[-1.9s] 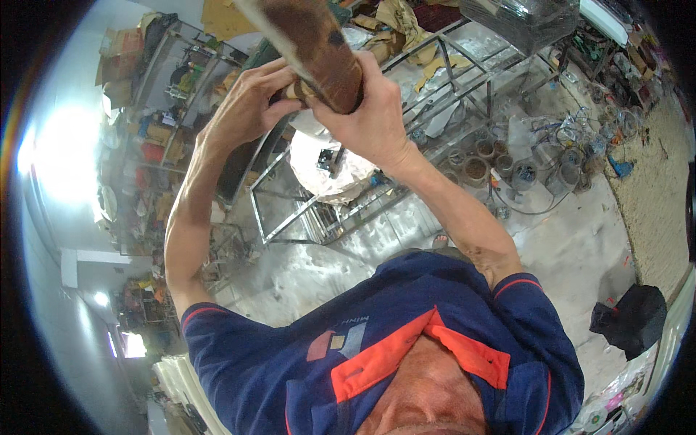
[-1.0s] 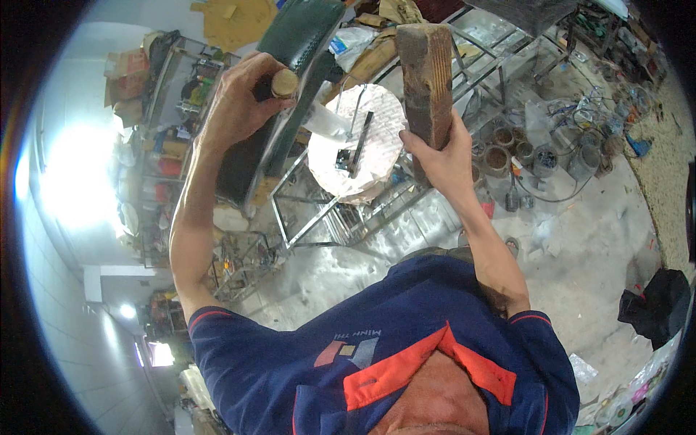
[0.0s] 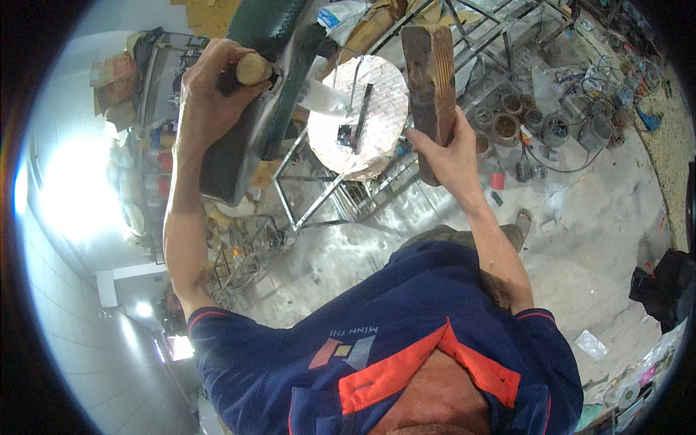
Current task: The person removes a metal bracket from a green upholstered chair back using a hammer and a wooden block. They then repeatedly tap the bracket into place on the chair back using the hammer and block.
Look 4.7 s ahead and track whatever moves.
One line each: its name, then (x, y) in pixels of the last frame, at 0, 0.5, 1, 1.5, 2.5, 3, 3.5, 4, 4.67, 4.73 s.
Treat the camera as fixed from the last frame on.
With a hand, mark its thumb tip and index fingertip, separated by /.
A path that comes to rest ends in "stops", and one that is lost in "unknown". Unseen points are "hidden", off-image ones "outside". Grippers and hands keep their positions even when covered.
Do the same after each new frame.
wooden block: (431, 92) (419, 109) (432, 125) (336, 73) (371, 74) (323, 81) (304, 69) (493, 116) (341, 51) (385, 47)
wooden-handled chisel: (250, 71) (252, 61) (252, 64) (259, 64) (255, 62) (254, 63) (265, 64) (279, 56) (277, 67) (278, 67)
left hand: (261, 79)/(248, 52) (261, 76)/(258, 45) (261, 79)/(257, 45) (266, 82)/(263, 46) (263, 80)/(259, 45) (263, 81)/(260, 48) (269, 85)/(267, 51) (280, 84)/(277, 46) (277, 91)/(274, 58) (282, 91)/(280, 56)
right hand: (410, 132)/(428, 114) (405, 151)/(421, 129) (418, 172)/(438, 149) (327, 147)/(363, 101) (356, 129)/(385, 105) (328, 146)/(359, 109) (318, 126)/(343, 87) (331, 131)/(355, 99) (335, 133)/(351, 109) (341, 137)/(357, 112)

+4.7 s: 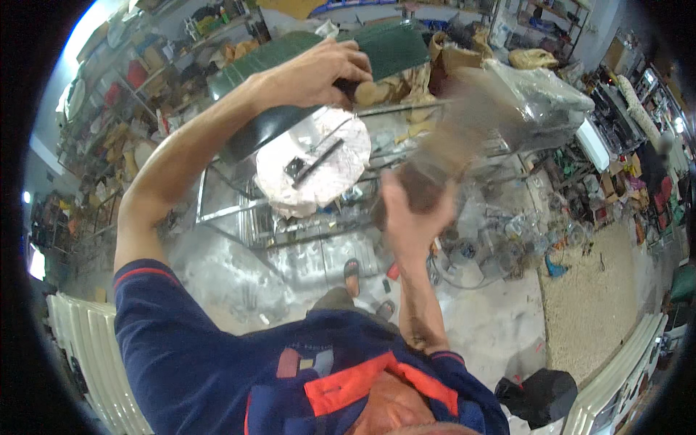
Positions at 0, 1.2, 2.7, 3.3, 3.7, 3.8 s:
wooden block: (448, 147) (449, 209) (387, 177) (398, 165) (411, 138) (419, 128)
wooden-handled chisel: (359, 91) (370, 102) (354, 105) stops
left hand: (348, 110)/(372, 88) (354, 118)/(372, 96) (336, 138)/(350, 139) (336, 112)/(362, 109) (329, 100)/(353, 92) (339, 97)/(355, 96)
right hand: (381, 175)/(398, 166) (363, 179)/(386, 174) (361, 206)/(386, 195) (373, 199)/(400, 186) (380, 180)/(407, 165) (385, 171)/(411, 153)

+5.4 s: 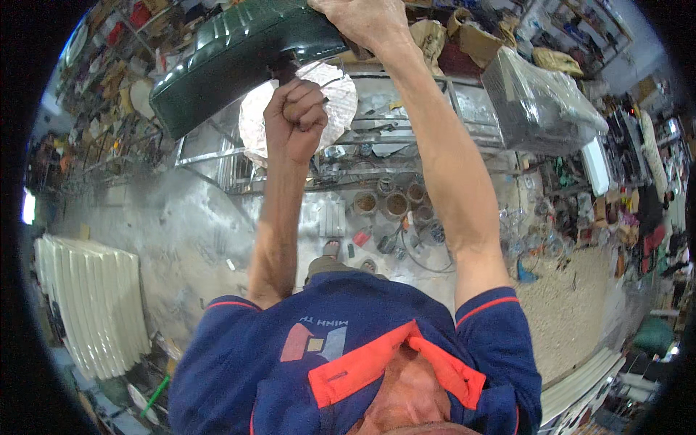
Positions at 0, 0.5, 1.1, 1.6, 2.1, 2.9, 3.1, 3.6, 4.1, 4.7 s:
wooden block: hidden outside (392, 20) (370, 146) (350, 184) (339, 22) (346, 2) (406, 46) (312, 176) (231, 145)
wooden-handled chisel: (290, 85) (302, 80) (294, 81) (291, 81) (290, 79) (293, 104) (300, 116) (324, 154) (274, 173) (173, 139)
left hand: (294, 75)/(290, 84) (306, 74)/(301, 80) (286, 55)/(309, 69) (266, 45)/(300, 57) (227, 81)/(298, 63) (291, 66)/(296, 73) (322, 49)/(330, 61) (318, 131)/(328, 124) (288, 159)/(292, 140) (186, 127)/(213, 97)
right hand: outside outside (374, 18)/(384, 9) (373, 134)/(340, 154) (386, 205)/(392, 173) (309, 16)/outside (329, 1)/outside (376, 61)/(400, 42) (342, 137)/(341, 119) (304, 68)/(305, 62)

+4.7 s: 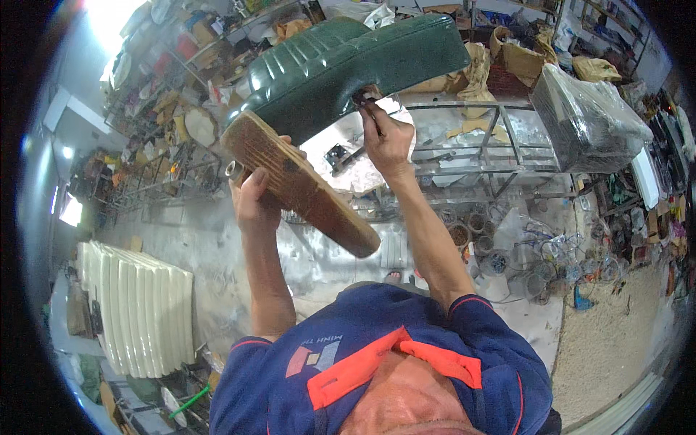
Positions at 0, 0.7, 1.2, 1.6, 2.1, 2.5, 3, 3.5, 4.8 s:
wooden block: (299, 183) (281, 171) (293, 156) (373, 235) (422, 310) (423, 322) (411, 316) (405, 317) (575, 305)
wooden-handled chisel: (239, 176) (233, 167) (259, 155) (347, 208) (421, 278) (429, 285) (415, 281) (415, 279) (489, 203)
metal chisel blade: (365, 101) (359, 105) (370, 95) (401, 195) (433, 299) (424, 303) (401, 285) hidden hidden
left hand: (253, 166)/(276, 135) (255, 169)/(279, 140) (275, 146)/(285, 140) (375, 239)/(377, 216) (430, 308)/(428, 285) (437, 313)/(435, 291) (424, 306)/(417, 287) (424, 296)/(414, 284) (497, 170)/(493, 176)
right hand: (362, 104)/(362, 97) (356, 101)/(357, 95) (401, 86)/(402, 79) (419, 196)/(415, 180) (454, 291)/(452, 280) (444, 293)/(429, 283) (426, 277)/(426, 270) (423, 284)/(410, 276) (539, 308)/(563, 287)

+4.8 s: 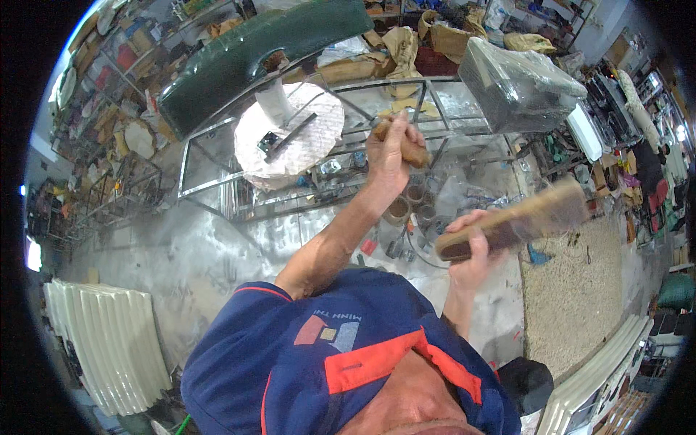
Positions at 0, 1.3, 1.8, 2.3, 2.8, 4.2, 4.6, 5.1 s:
wooden block: (513, 221) (453, 195) (444, 196) (427, 203) (428, 199) (411, 177) (377, 156) (373, 156)
wooden-handled chisel: (400, 144) (430, 117) (323, 159) (311, 152) (300, 122) (274, 84) (287, 112) (293, 104)
metal chisel blade: hidden (407, 56) (302, 106) (280, 103) (277, 85) hidden (275, 77) (278, 71)
left hand: (402, 112)/(400, 119) (449, 118)/(440, 123) (322, 157)/(332, 146) (297, 142)/(318, 134) (284, 115)/(304, 102) (255, 87)/(269, 74) (271, 106)/(290, 99) (276, 105)/(276, 94)
right hand: (475, 229)/(497, 208) (460, 203)/(435, 199) (443, 200)/(429, 204) (422, 206)/(413, 212) (423, 201)/(415, 209) (387, 198)/(400, 185) (354, 201)/(375, 174) (353, 199)/(373, 172)

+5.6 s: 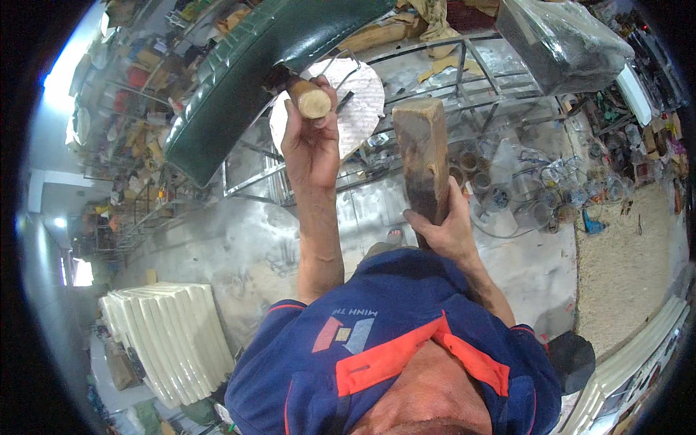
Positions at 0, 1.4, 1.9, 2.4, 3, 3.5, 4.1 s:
wooden block: (423, 161) (433, 174) (429, 172) (431, 167) (427, 163) (424, 164) (412, 138)
wooden-handled chisel: (308, 97) (358, 151) (364, 158) (334, 148) (324, 140) (330, 119) (317, 94)
metal chisel blade: hidden (323, 106) (322, 110) (299, 102) (291, 95) (295, 87) hidden
left hand: (282, 107)/(304, 83) (365, 175)/(364, 138) (371, 175)/(372, 136) (318, 146)/(339, 117) (295, 133)/(318, 110) (300, 110)/(322, 91) (282, 91)/(301, 76)
right hand: (407, 214)/(425, 180) (414, 218)/(432, 193) (412, 215)/(432, 189) (414, 209)/(433, 185) (411, 207)/(430, 182) (409, 210)/(429, 180) (385, 200)/(411, 160)

